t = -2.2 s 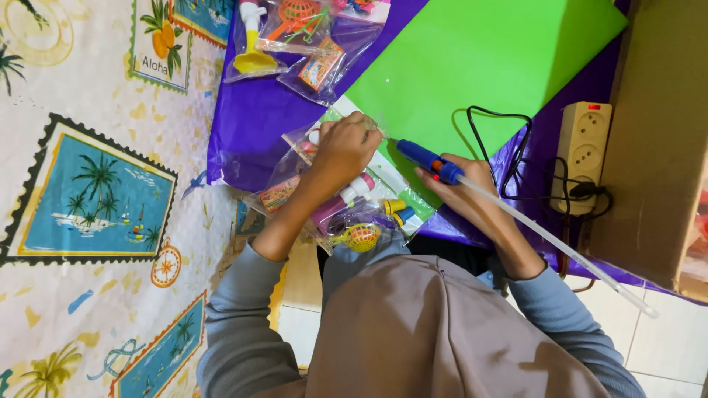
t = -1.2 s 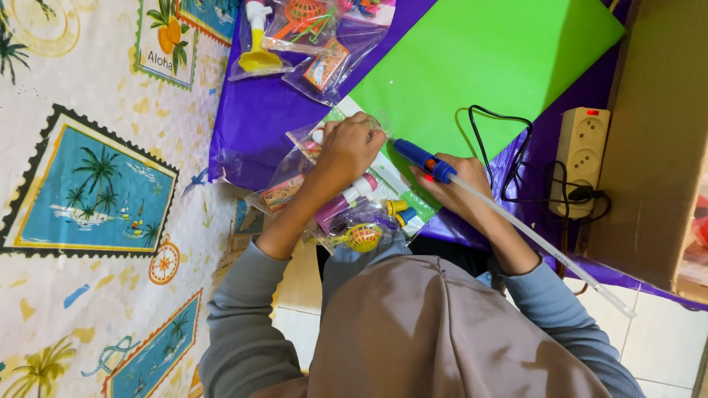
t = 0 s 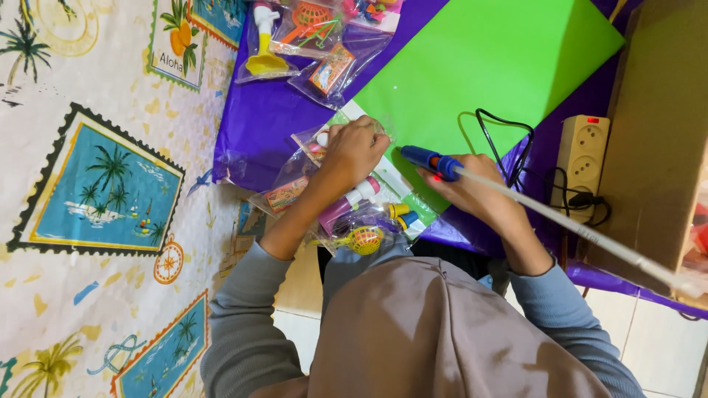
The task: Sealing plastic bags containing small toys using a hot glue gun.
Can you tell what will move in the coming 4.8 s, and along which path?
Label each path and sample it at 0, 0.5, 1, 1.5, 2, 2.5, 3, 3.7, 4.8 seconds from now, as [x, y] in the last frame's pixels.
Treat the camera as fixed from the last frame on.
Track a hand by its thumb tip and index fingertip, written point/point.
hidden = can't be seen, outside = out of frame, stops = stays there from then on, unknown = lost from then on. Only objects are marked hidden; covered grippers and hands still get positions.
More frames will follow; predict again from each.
blue hot glue gun: [436, 164] [460, 159] [472, 164] [480, 168] [485, 166] [487, 169] [455, 179] [431, 170] [433, 172]
left hand: [382, 136]/[380, 141] [386, 151]/[387, 142] [396, 174]/[391, 150] [400, 182]/[395, 155] [410, 181]/[396, 155] [402, 166]/[394, 164] [387, 144]/[382, 151] stops
right hand: [424, 177]/[448, 186] [447, 176]/[465, 190] [457, 174]/[474, 195] [459, 178]/[473, 202] [462, 175]/[472, 202] [469, 178]/[480, 177] [442, 193]/[453, 189] [421, 183]/[435, 179] [421, 183]/[443, 184]

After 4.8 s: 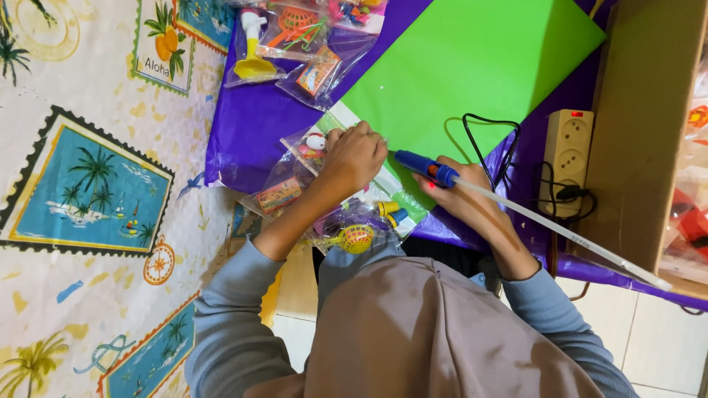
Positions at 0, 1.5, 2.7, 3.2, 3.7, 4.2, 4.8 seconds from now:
blue hot glue gun: [430, 169] [451, 170] [454, 166] [460, 169] [469, 173] [474, 176] [448, 186]
left hand: [382, 144]/[376, 153] [398, 187]/[388, 158] [404, 188]/[392, 159] [401, 170]/[395, 166] [396, 157]/[397, 166] [389, 158]/[390, 162] [389, 154]/[386, 157]
right hand: [418, 181]/[440, 181] [438, 187]/[453, 184] [436, 176]/[444, 175] [440, 177]/[448, 175] [449, 181]/[457, 182] [459, 187]/[468, 183] [433, 198]/[448, 198]

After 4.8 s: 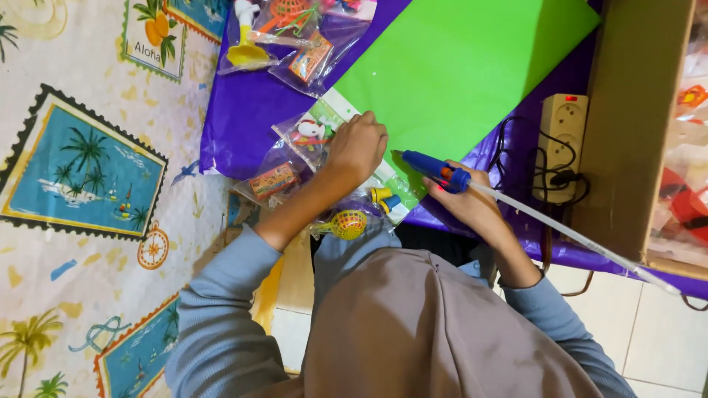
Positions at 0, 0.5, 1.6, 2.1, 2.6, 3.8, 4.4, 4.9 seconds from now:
blue hot glue gun: [440, 172] [429, 167] [427, 165] [425, 163] [425, 158] [464, 164] [467, 165] [456, 181]
left hand: [382, 142]/[379, 145] [381, 141]/[379, 147] [382, 142]/[379, 146] [382, 144]/[379, 147] [384, 149]/[379, 154] [389, 159]/[389, 159] [387, 157]/[390, 160] [378, 156]/[382, 159]
right hand: [425, 185]/[440, 184] [417, 179]/[433, 181] [415, 176]/[435, 179] [420, 182]/[431, 176] [421, 179]/[431, 159] [442, 179]/[458, 169] [443, 177]/[456, 174] [439, 188]/[456, 194]

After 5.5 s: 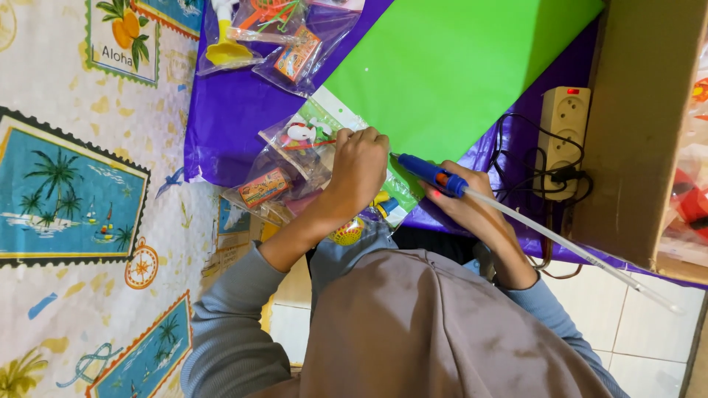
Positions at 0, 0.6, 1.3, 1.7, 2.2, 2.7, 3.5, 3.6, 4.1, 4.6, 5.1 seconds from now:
blue hot glue gun: [436, 176] [433, 177] [436, 179] [427, 176] [462, 173] [455, 179] [454, 189] [452, 189] [443, 185] stops
left hand: [376, 152]/[381, 152] [378, 153]/[382, 151] [378, 153]/[383, 151] [381, 160]/[387, 149] [384, 164]/[391, 159] [387, 167]/[395, 164] [391, 163]/[392, 166] [391, 164]/[392, 166] [391, 165]/[393, 164] [391, 166]/[393, 165] [390, 173]/[394, 166]
right hand: [424, 188]/[439, 187] [421, 187]/[441, 188] [426, 190]/[446, 194] [428, 198]/[439, 187] [445, 191]/[459, 180] [438, 196]/[455, 194] [442, 199]/[458, 201] [439, 199]/[455, 200] [431, 198]/[447, 196] [433, 199]/[453, 200] [447, 205]/[452, 184]

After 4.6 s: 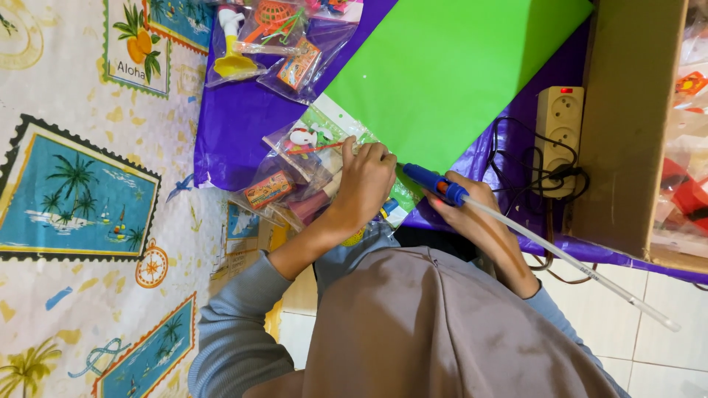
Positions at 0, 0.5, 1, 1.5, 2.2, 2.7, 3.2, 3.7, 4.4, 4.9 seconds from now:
blue hot glue gun: [438, 185] [442, 182] [457, 163] [461, 153] stops
left hand: [387, 166]/[389, 165] [387, 173]/[390, 166] [393, 173]/[396, 170] [374, 180]/[389, 166] [375, 170]/[380, 163] [374, 167]/[379, 162] [374, 165]/[379, 161] [375, 165]/[379, 163] [381, 175]/[379, 163] [375, 166]/[369, 148]
right hand: [429, 198]/[448, 197] [441, 202]/[446, 182] [474, 182]/[464, 155] [495, 173]/[475, 139] [415, 198]/[394, 183] [418, 177]/[411, 154] [410, 188]/[401, 169] [402, 174]/[408, 172] [500, 192]/[508, 186] [477, 185]/[465, 180]

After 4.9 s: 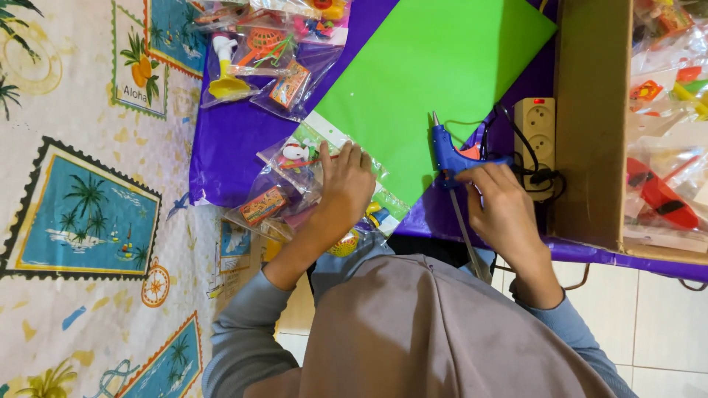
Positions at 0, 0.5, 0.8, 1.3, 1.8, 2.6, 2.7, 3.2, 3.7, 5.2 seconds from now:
clear plastic bag of small toys: [309, 199] [307, 200] [307, 200] [306, 199] [306, 199] [306, 199] [307, 199] [307, 199] [305, 201] [326, 191]
left hand: [371, 174]/[365, 158] [367, 167]/[363, 159] [367, 173]/[363, 157] [366, 174]/[362, 157] [367, 173]/[362, 157] [368, 164]/[362, 147] [366, 167]/[355, 147] [362, 164]/[349, 146] [389, 186]/[394, 170] [478, 209]/[471, 197]
right hand: [470, 187]/[458, 182] [409, 181]/[392, 167] [390, 170]/[369, 151] [413, 186]/[391, 168] [394, 162]/[399, 172] [391, 166]/[385, 157] [391, 168]/[383, 158] [388, 158]/[390, 166] [400, 179]/[398, 175] [476, 201]/[477, 194]

